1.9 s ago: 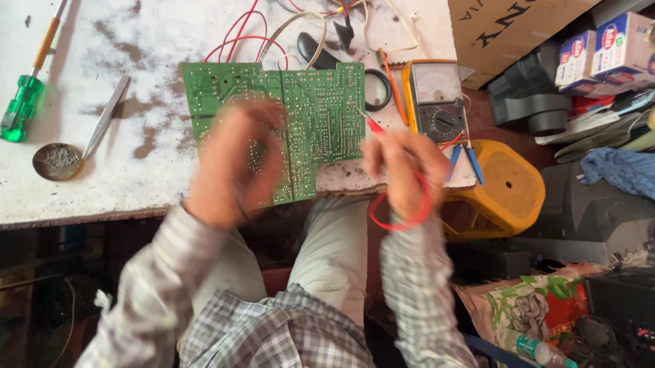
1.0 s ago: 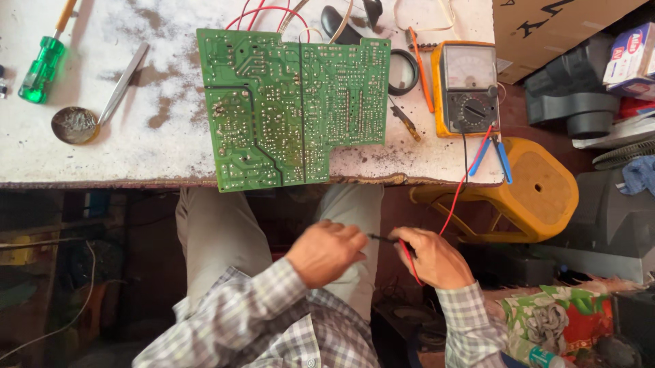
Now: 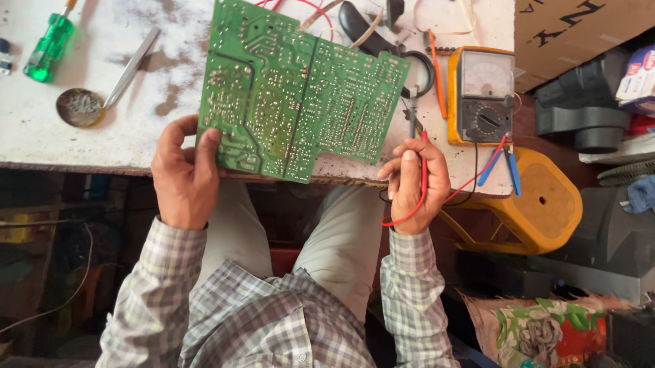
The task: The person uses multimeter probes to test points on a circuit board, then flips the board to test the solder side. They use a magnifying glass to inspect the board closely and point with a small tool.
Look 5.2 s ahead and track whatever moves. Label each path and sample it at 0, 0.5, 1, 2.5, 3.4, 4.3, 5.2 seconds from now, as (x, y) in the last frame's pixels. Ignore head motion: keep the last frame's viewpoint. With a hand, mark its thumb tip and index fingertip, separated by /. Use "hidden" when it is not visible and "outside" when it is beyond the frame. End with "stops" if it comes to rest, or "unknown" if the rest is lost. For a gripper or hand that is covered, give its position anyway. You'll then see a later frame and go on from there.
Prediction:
red multimeter probe: (424, 155) (354, 214) (326, 250) hidden hidden hidden hidden
black multimeter probe: (412, 127) (303, 202) (277, 247) hidden hidden hidden hidden
black magnifying glass: (397, 56) (397, 56) (397, 56) (397, 56) (397, 56) (393, 54) (363, 222)
small dark metal blade: (407, 116) (407, 116) (407, 116) hidden (323, 234) hidden hidden
left hand: (215, 131)/(206, 122) (279, 218)/(268, 196) (278, 235)/(288, 227) (233, 208)/(230, 201) (315, 231)/(312, 232) (243, 218)/(248, 247) (273, 195)/(343, 236)
right hand: (406, 155)/(407, 144) (332, 222)/(330, 215) (382, 166)/(386, 154) (432, 124)/(437, 123) (328, 240)/(331, 233) (392, 95)/(406, 75) (425, 254)/(422, 240)

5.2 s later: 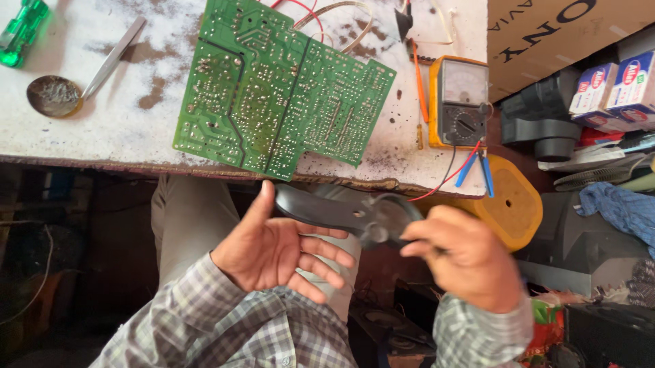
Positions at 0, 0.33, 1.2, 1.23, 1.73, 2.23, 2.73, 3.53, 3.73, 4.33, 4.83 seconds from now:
black magnifying glass: (358, 215) (307, 265) (316, 175) (316, 175) (321, 180) (322, 180) (321, 180) (319, 179) (319, 180) (333, 190) (333, 186)
small dark metal blade: hidden hidden hidden hidden hidden hidden hidden hidden hidden (414, 139) (400, 152)
left hand: (268, 188)/(336, 230) (268, 265)/(301, 249) (318, 202)/(310, 183) (317, 202)/(311, 181) (318, 202)/(322, 180) (319, 204)/(322, 180) (317, 205)/(319, 183) (315, 205)/(319, 182) (316, 205)/(319, 181) (333, 216)/(329, 195) (332, 212)/(313, 202)
right hand: (414, 246)/(413, 232) (381, 260)/(355, 248) (350, 140)/(352, 131) (347, 139)/(349, 129) (323, 137)/(329, 135) (317, 141)/(328, 133) (316, 144)/(325, 134) (317, 140)/(325, 133) (315, 139)/(326, 133) (416, 145)/(419, 146) (401, 156)/(405, 156)

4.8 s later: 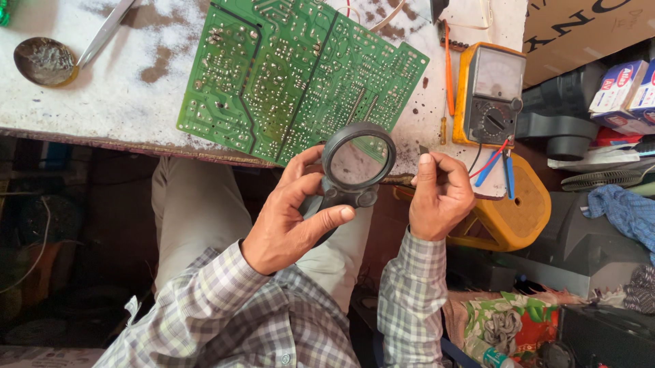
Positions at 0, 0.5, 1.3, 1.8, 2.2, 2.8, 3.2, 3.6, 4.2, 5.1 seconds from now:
left hand: (349, 216)/(328, 202) (352, 212)/(337, 194) (351, 215)/(346, 189) (351, 215)/(347, 190) (350, 216)/(346, 189) (350, 215)/(345, 191) stops
right hand: (425, 156)/(428, 156) (420, 164)/(423, 164) (370, 138)/(372, 131) (352, 142)/(366, 127) (357, 137)/(367, 127) (350, 145)/(366, 129) (362, 133)/(368, 129) (361, 128)/(373, 122) (352, 133)/(369, 123) (354, 129)/(370, 119)

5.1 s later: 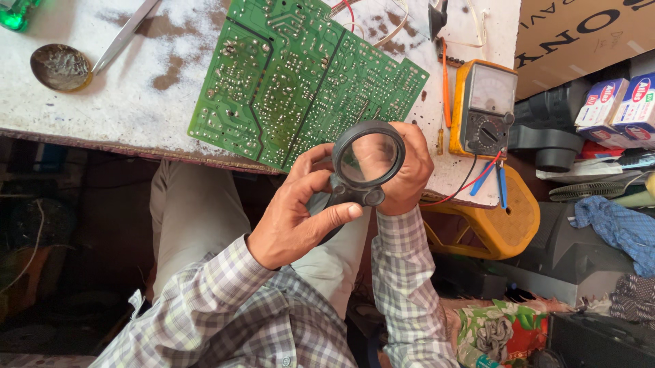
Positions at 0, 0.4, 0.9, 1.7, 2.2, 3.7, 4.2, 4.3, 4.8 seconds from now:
black magnifying glass: (358, 184) (357, 182) (369, 182) (377, 181) (379, 178) (382, 162) (376, 163) (370, 166) (354, 168)
orange toothbrush: (446, 83) (446, 83) (446, 83) (446, 83) (446, 83) (446, 83) (446, 83) (446, 83) (444, 69)
small dark metal blade: hidden hidden (418, 133) (423, 141) (423, 142) hidden hidden hidden (417, 117)
left hand: (356, 216)/(345, 197) (356, 215)/(346, 192) (368, 212)/(359, 191) (377, 212)/(363, 193) (379, 209)/(365, 190) (383, 194)/(377, 171) (377, 195)/(373, 171) (369, 196)/(368, 171) (354, 195)/(352, 180)
right hand: (359, 141)/(374, 132) (376, 134)/(382, 129) (422, 139)/(426, 135) (428, 148)/(430, 142) (427, 150)/(430, 142) (422, 149)/(424, 144) (421, 146)/(422, 141) (421, 142)/(424, 137) (437, 81)/(444, 73)

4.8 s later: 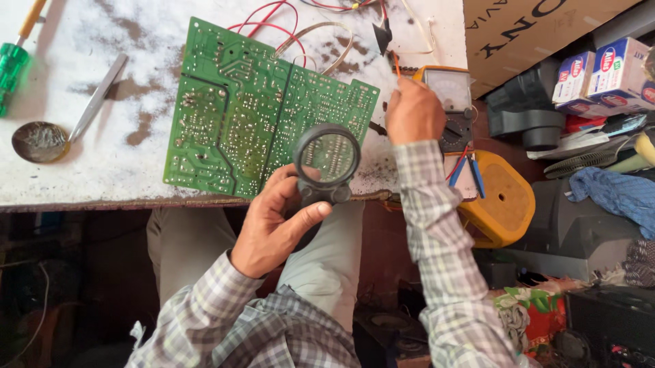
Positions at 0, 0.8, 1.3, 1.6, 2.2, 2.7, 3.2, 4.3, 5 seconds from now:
black magnifying glass: (322, 184) (331, 178) (331, 180) (329, 182) (300, 181) (302, 176) (296, 167) (278, 174) (279, 173)
orange toothbrush: (399, 78) (368, 126) (371, 135) (367, 154) (359, 187) (390, 149) (397, 149) (304, 133) (315, 158)
left hand: (326, 209)/(323, 196) (334, 205)/(329, 186) (337, 207)/(328, 187) (333, 208)/(326, 186) (307, 205)/(300, 186) (309, 202)/(299, 183) (303, 194)/(295, 175) (286, 199)/(280, 177) (285, 199)/(278, 177)
right hand: (394, 90)/(399, 82) (375, 135)/(376, 120) (380, 146)/(381, 133) (363, 198)/(358, 189) (359, 190)/(355, 179) (393, 157)/(389, 148) (399, 161)/(393, 152) (308, 151)/(311, 143) (315, 155)/(320, 157)

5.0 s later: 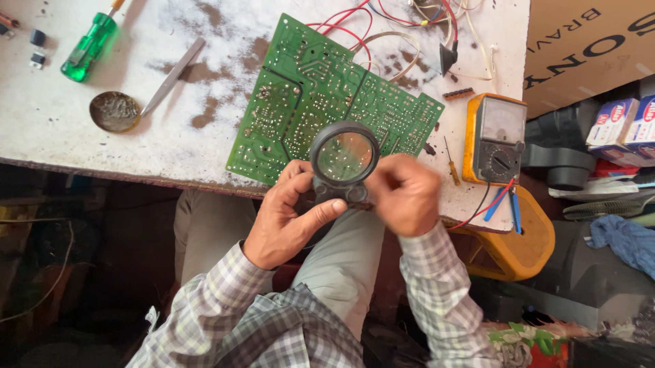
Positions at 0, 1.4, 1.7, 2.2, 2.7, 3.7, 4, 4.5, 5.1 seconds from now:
black magnifying glass: (340, 183) (265, 173) (280, 181) (331, 180) (331, 183) (343, 182) stops
orange toothbrush: (370, 172) (439, 126) stops
small yellow screwdriver: (451, 166) hidden hidden (437, 170) (419, 160) (379, 159) (366, 154) (375, 160) (365, 159)
left hand: (343, 209)/(337, 186) (269, 194)/(279, 185) (293, 211)/(292, 194) (334, 210)/(331, 185) (334, 214)/(332, 186) (347, 214)/(341, 188) stops
right hand: (370, 169)/(375, 171) (447, 168)/(454, 166) (453, 172)/(461, 170) (416, 163)/(423, 158) (398, 149)/(388, 145) (350, 137)/(356, 132) (342, 142)/(349, 135) (349, 143)/(353, 137) (338, 151)/(346, 142)

